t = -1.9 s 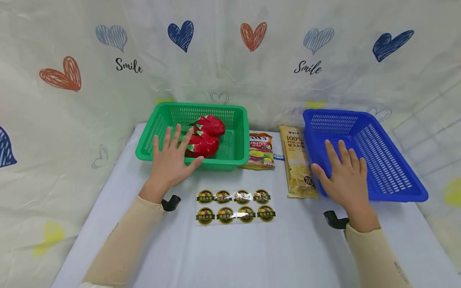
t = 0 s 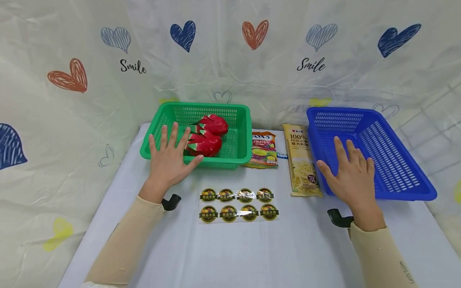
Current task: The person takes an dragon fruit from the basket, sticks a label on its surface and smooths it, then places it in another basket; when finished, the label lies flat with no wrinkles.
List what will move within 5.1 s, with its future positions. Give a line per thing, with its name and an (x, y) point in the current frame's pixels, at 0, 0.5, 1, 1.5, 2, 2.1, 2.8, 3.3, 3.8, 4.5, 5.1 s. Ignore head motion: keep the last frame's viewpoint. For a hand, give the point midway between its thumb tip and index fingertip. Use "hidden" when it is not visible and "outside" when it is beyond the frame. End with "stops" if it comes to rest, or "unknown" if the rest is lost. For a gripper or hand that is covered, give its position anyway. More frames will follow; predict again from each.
red dragon fruit with green tips: (205, 144) (205, 144) (205, 144) (205, 144) (201, 144) (201, 143) (215, 135) (246, 166) (258, 212) (259, 227) (264, 228)
left hand: (201, 142) (188, 147) (196, 167) (194, 161) (194, 157) (194, 157) (194, 158) (193, 157) (192, 158) (214, 179) (226, 193)

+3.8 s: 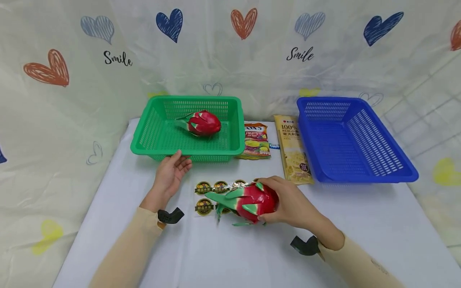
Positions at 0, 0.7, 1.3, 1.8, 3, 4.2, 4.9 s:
red dragon fruit with green tips: (254, 202) (255, 216) (261, 216) stops
clear sheet of round gold labels: (230, 192) (230, 192) (234, 192) (245, 180) (237, 177) (243, 178) (243, 178)
round gold and black label: (221, 187) (221, 187) (223, 185) (235, 170) (264, 185) (275, 218) (276, 215)
round gold and black label: (203, 188) (203, 188) (204, 185) (214, 169) (211, 172) stops
left hand: (185, 151) (208, 172) (221, 186) (231, 172) (222, 168) (269, 220) (271, 219)
right hand: (262, 199) (262, 215) (267, 190) (248, 168) (277, 180) (288, 217) (288, 216)

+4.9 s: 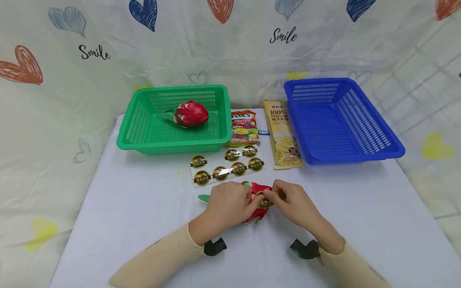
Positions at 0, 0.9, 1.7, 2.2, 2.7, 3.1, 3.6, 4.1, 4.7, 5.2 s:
red dragon fruit with green tips: (254, 201) (254, 201) (254, 201) (247, 202) (241, 204) (263, 216) (345, 153) (351, 127) (347, 139) (350, 140)
round gold and black label: (264, 199) (262, 201) (262, 200) (261, 201) (258, 206) (284, 213) (373, 152) (376, 121) (367, 134) (370, 136)
left hand: (259, 203) (252, 203) (255, 209) (253, 189) (279, 137) (310, 136) (312, 140) (313, 140) (313, 139) (305, 139)
right hand: (276, 199) (279, 201) (278, 206) (260, 197) (248, 206) (269, 214) (357, 151) (366, 120) (359, 135) (363, 129)

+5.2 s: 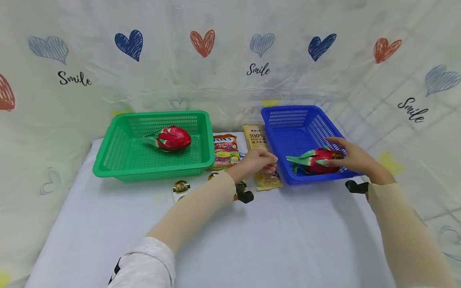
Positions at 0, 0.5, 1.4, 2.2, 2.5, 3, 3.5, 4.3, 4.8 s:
red dragon fruit with green tips: (173, 138) (173, 138) (173, 138) (170, 138) (171, 138) (173, 127) (203, 148) (238, 216) (235, 222)
left hand: (283, 160) (235, 173) (176, 169) stops
right hand: (331, 150) (323, 143) (209, 124) (172, 136) (173, 136) (176, 123) (207, 147) (241, 214) (237, 223)

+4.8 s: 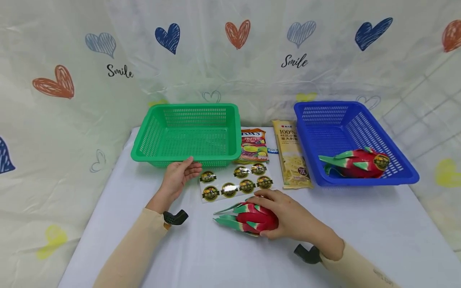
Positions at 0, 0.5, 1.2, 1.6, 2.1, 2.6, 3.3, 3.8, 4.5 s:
clear sheet of round gold labels: (236, 181) (236, 180) (253, 184) (258, 183) (252, 183) (253, 182) (247, 180) stops
round gold and black label: (207, 177) (208, 176) (227, 175) (240, 172) (253, 177) (277, 194) (277, 205) (281, 220) (280, 225)
left hand: (202, 161) (205, 175) (226, 175) (239, 171) (228, 172) (251, 186) (277, 205) (278, 222) (274, 226)
right hand: (259, 219) (262, 216) (266, 188) (253, 176) (266, 179) (289, 197) (289, 209) (289, 221) (292, 223)

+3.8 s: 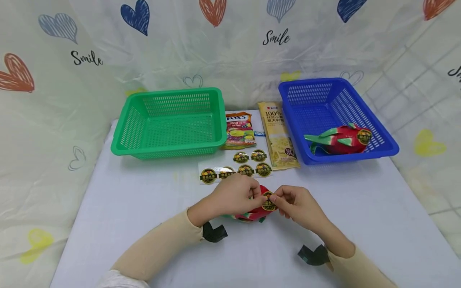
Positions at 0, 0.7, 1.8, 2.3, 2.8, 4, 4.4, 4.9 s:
round gold and black label: (269, 201) (268, 206) (258, 207) (260, 207) (258, 208) (258, 206) stops
left hand: (266, 203) (263, 208) (256, 215) (253, 208) (256, 208) (250, 208) (248, 182) (284, 142)
right hand: (277, 201) (280, 203) (276, 213) (274, 206) (275, 211) (268, 209) (247, 201) (246, 203)

